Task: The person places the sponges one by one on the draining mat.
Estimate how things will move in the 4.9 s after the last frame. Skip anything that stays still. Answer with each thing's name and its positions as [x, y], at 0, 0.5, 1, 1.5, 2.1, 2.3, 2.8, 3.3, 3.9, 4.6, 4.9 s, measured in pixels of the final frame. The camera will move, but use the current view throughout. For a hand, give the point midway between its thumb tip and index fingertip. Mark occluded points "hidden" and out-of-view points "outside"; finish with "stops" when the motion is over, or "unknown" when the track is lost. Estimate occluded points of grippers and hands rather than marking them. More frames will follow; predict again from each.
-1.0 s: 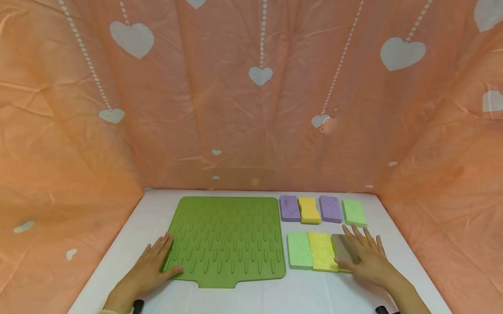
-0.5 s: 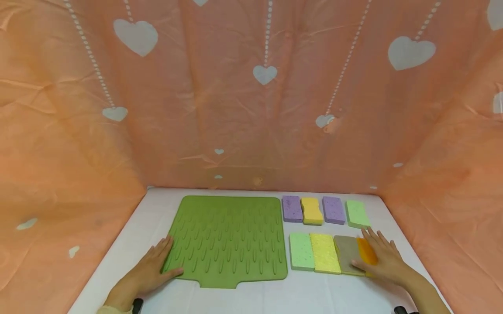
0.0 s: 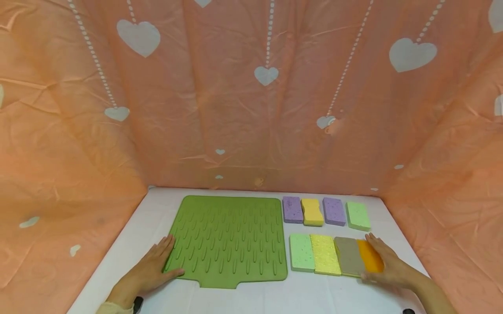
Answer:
orange sponge: [371, 256] [371, 256] [373, 259] [376, 253] [356, 237] [343, 228] [316, 215] [299, 208] [277, 205] [255, 207] [245, 209]
right hand: [361, 256] [370, 260] [372, 261] [376, 257] [355, 240] [343, 231] [317, 218] [298, 211] [276, 207] [253, 208] [242, 209]

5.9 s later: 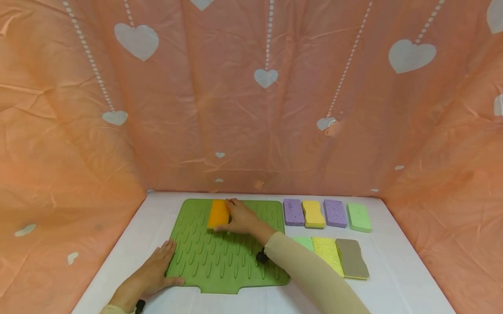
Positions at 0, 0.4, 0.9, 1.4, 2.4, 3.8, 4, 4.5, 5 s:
orange sponge: [219, 215] [212, 214] [206, 211] [200, 212] stops
right hand: [217, 214] [210, 213] [203, 212] [197, 213] [195, 211] [222, 208] [230, 209] [251, 213] [275, 220]

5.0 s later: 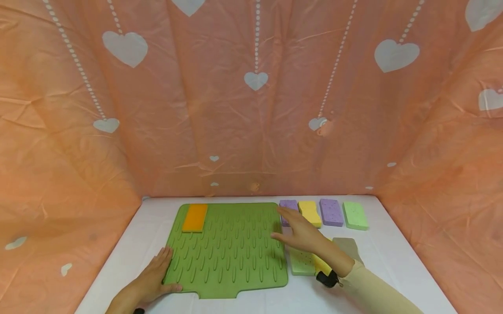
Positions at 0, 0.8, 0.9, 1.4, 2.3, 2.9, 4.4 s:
right hand: [271, 221] [309, 234] [314, 235] [332, 243] [343, 253] [348, 259] [349, 251]

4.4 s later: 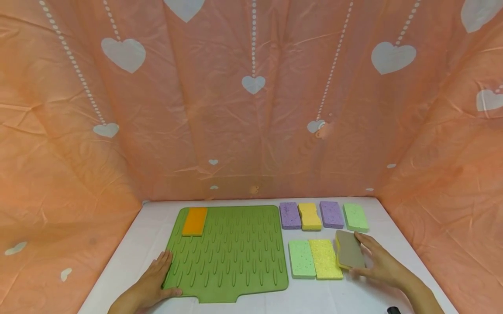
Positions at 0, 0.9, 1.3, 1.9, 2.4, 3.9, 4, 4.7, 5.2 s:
gray-topped yellow sponge: [350, 249] [322, 237] [308, 235] [289, 226] [270, 220] [238, 218] [236, 219] [224, 221] [219, 221]
right hand: [349, 253] [322, 240] [309, 237] [288, 228] [271, 221] [237, 218] [234, 218] [223, 221] [218, 220]

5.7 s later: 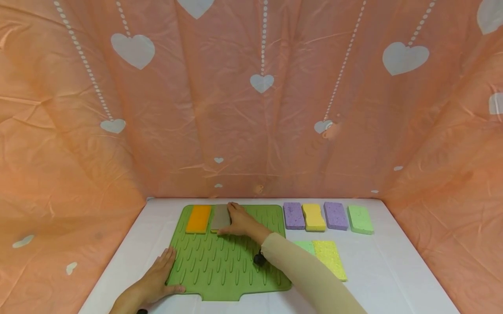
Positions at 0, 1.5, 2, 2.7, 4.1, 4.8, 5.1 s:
right hand: [219, 217] [229, 219] [239, 217] [263, 220] [313, 224] [334, 221] [344, 220]

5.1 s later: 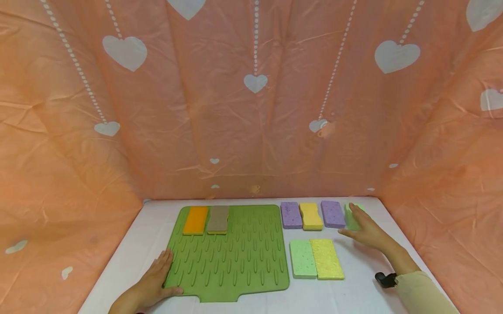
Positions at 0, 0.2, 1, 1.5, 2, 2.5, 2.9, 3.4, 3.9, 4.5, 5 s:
light green sponge: [354, 217] [354, 217] [354, 217] [356, 215] [357, 216] [357, 218] [358, 219] [357, 215] [342, 212] [321, 210] [304, 211]
right hand: [341, 218] [346, 216] [353, 216] [353, 215] [354, 218] [357, 221] [358, 221] [358, 217] [342, 213] [321, 211] [304, 211]

